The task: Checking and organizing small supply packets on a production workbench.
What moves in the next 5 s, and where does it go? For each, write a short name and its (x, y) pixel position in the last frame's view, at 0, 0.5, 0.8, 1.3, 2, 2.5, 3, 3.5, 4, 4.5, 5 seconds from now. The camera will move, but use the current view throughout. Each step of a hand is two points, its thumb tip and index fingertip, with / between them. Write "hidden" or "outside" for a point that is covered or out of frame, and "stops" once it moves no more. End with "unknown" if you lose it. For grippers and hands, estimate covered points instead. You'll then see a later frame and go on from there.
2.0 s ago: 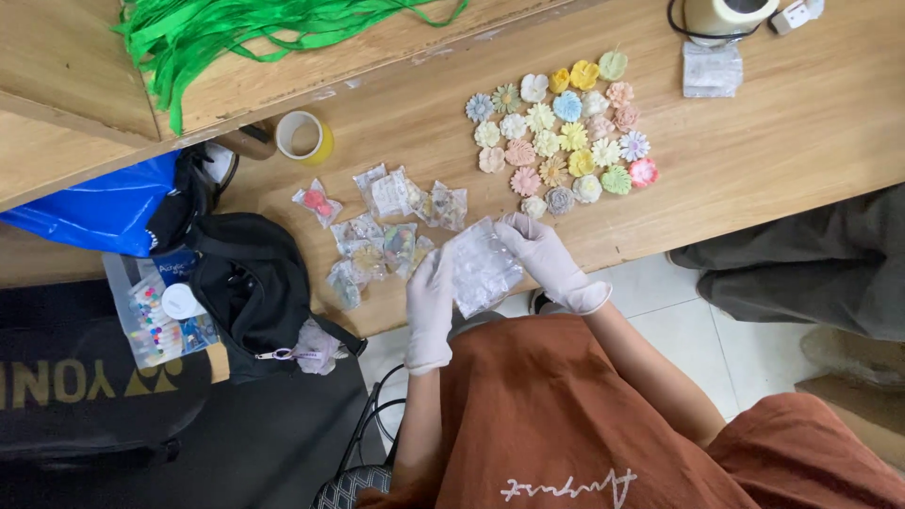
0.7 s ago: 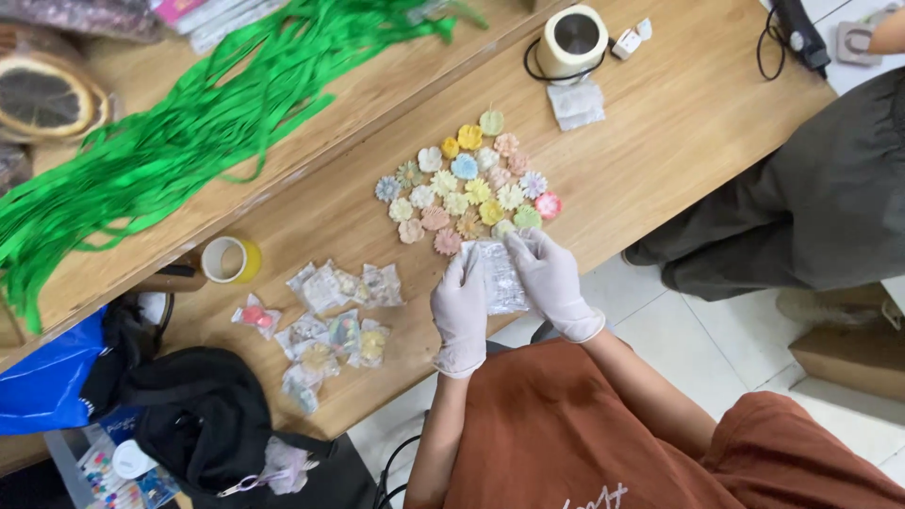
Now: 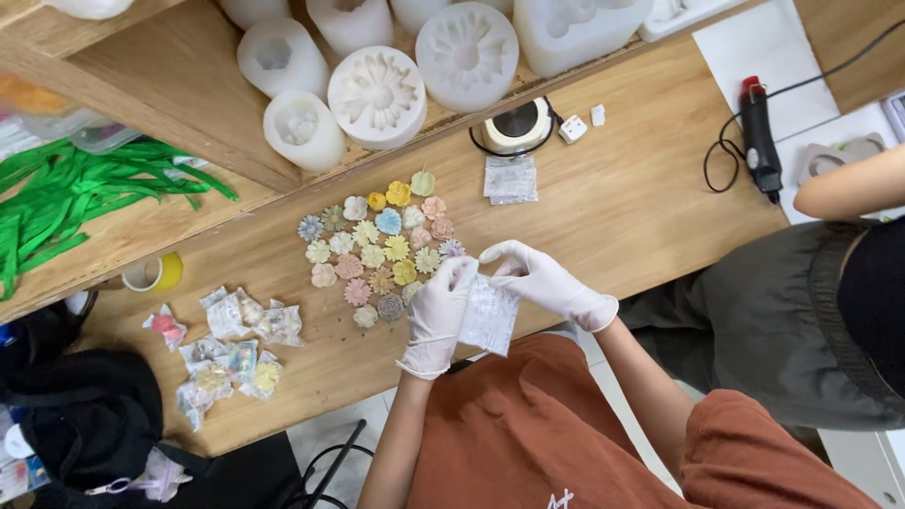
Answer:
clear printed plastic packet: (488, 314) (510, 188) (516, 184) (524, 183) (518, 182) (496, 187) (508, 179) stops
clear printed plastic packet: (263, 375) (263, 375) (263, 375) (263, 375) (263, 375) (263, 375) (243, 354) (248, 363) (234, 404) (219, 404) (224, 375)
left hand: (473, 271)/(469, 271) (409, 338)/(404, 322) (420, 341)/(411, 321) (421, 344)/(412, 323) (409, 355)/(402, 341) (342, 373)/(337, 368) (280, 374)/(255, 346) (265, 365)/(261, 352) (251, 372)/(285, 361) (251, 397)/(263, 359) (272, 374)/(261, 345)
right hand: (495, 281)/(485, 262) (529, 189)/(531, 184) (530, 184)/(535, 175) (509, 198)/(510, 175) (502, 201)/(504, 175) (476, 214)/(475, 200) (375, 286)/(367, 270) (351, 312)/(349, 300) (263, 408)/(246, 380) (271, 388)/(252, 393) (265, 384)/(263, 356)

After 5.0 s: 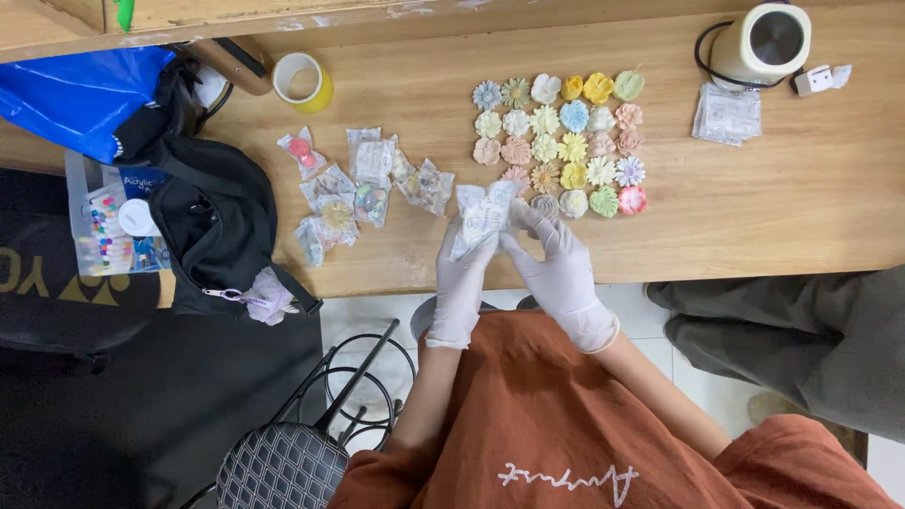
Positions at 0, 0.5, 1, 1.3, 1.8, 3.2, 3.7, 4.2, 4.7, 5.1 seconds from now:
clear printed plastic packet: (481, 216) (470, 221) (509, 229) (519, 227) (489, 214) (407, 248) (386, 263) (391, 262) (403, 263) (416, 268)
pale yellow daisy ornament: hidden hidden (488, 220) (495, 220) (468, 207) (470, 240) (489, 185) stops
left hand: (492, 237)/(476, 206) (471, 249)/(467, 214) (458, 215)/(491, 200) (483, 220)/(479, 175) (461, 214)/(442, 171) (386, 253)/(379, 217) (357, 260)/(355, 236) (364, 258)/(361, 233) (380, 261)/(376, 234) (386, 259)/(384, 235)
right hand: (508, 241)/(519, 209) (535, 219)/(534, 200) (537, 261)/(530, 249) (553, 233)/(546, 204) (541, 239)/(542, 226) (485, 251)/(472, 249) (495, 206)/(484, 200) (501, 209)/(493, 204) (490, 228)/(491, 214) (487, 214)/(473, 212)

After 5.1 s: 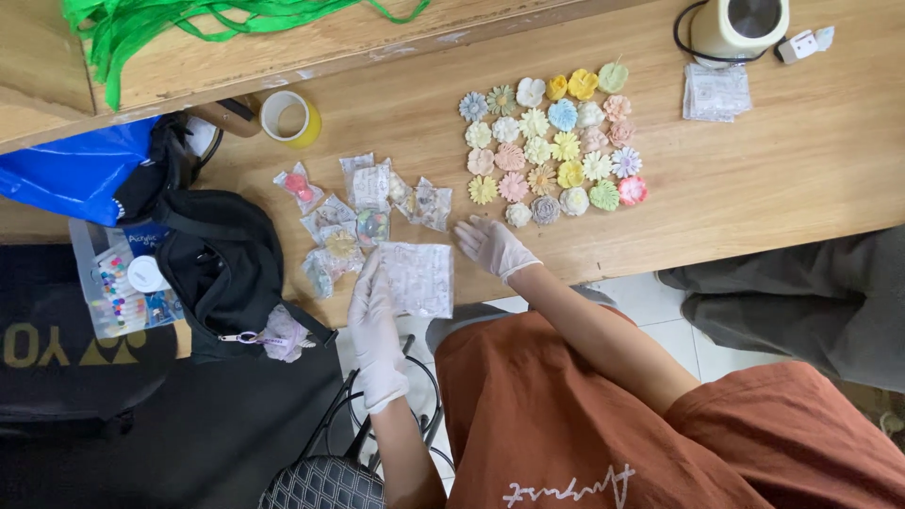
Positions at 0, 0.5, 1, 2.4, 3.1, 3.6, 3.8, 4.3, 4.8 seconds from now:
clear printed plastic packet: (414, 280) (474, 250) (523, 171) (745, 204) (729, 96) stops
left hand: (383, 276)/(378, 251) (443, 241)/(440, 219) (459, 214)/(460, 192) (734, 168)/(717, 172) (626, 226)/(608, 219) (631, 226)/(614, 218) (625, 229)/(608, 221) (629, 229)/(611, 219) (623, 238)/(606, 229)
right hand: (482, 215)/(468, 214) (476, 203)/(490, 220) (562, 147)/(552, 162) (757, 178)/(742, 161) (739, 101)/(739, 87) (700, 117)/(707, 87) (698, 112)/(704, 85) (695, 113)/(704, 83) (689, 111)/(701, 75)

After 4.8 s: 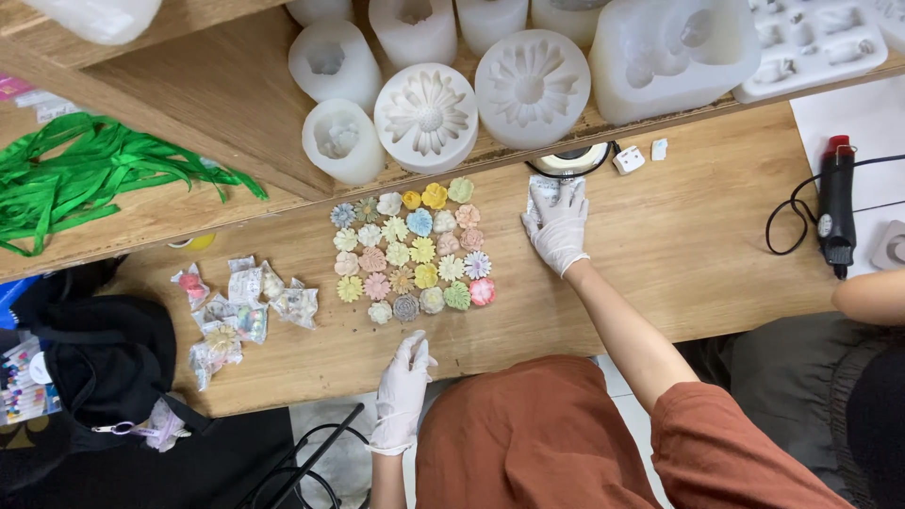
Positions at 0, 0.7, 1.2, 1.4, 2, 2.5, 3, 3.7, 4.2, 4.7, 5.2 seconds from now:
clear printed plastic packet: (556, 199) (537, 192) (494, 206) stops
packet with pink flower: hidden hidden hidden hidden (225, 336) (228, 323) (228, 323) (234, 321) (270, 334) stops
packet with blue flower: (201, 366) (201, 366) (201, 366) (201, 366) (197, 348) (220, 338) (220, 338) (207, 333) (233, 313) stops
white-backed flower packet: (245, 286) (245, 286) (245, 286) (245, 286) (245, 286) (258, 245) stops
left hand: (425, 349)/(422, 335) (402, 340)/(398, 332) (297, 364)/(293, 358) (281, 356)/(272, 344) (239, 337)/(200, 313) (260, 254)/(256, 238) (280, 351)/(277, 345) (233, 333)/(200, 325) (268, 340)/(242, 341) (310, 256)/(311, 243) (312, 283)/(301, 256)
right hand: (523, 216)/(533, 183) (530, 213)/(540, 183) (519, 235)/(520, 211) (467, 255)/(466, 234) (323, 313)/(313, 291) (321, 355)/(312, 336) (342, 345)/(332, 327) (343, 350)/(336, 330) (385, 341)/(384, 320) (386, 341)/(385, 323) (392, 347)/(392, 331)

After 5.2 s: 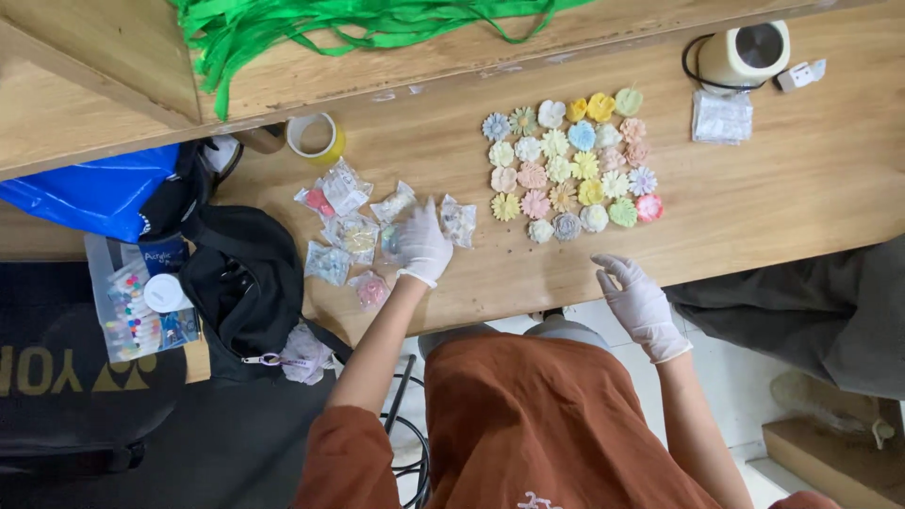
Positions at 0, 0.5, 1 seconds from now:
packet with yellow flower: (428, 230) (424, 231) (410, 274)
left hand: (442, 228)/(431, 197) (435, 245)/(418, 230) (404, 286)/(393, 255)
right hand: (599, 277)/(596, 260) (602, 270)/(598, 254) (463, 248)/(473, 219)

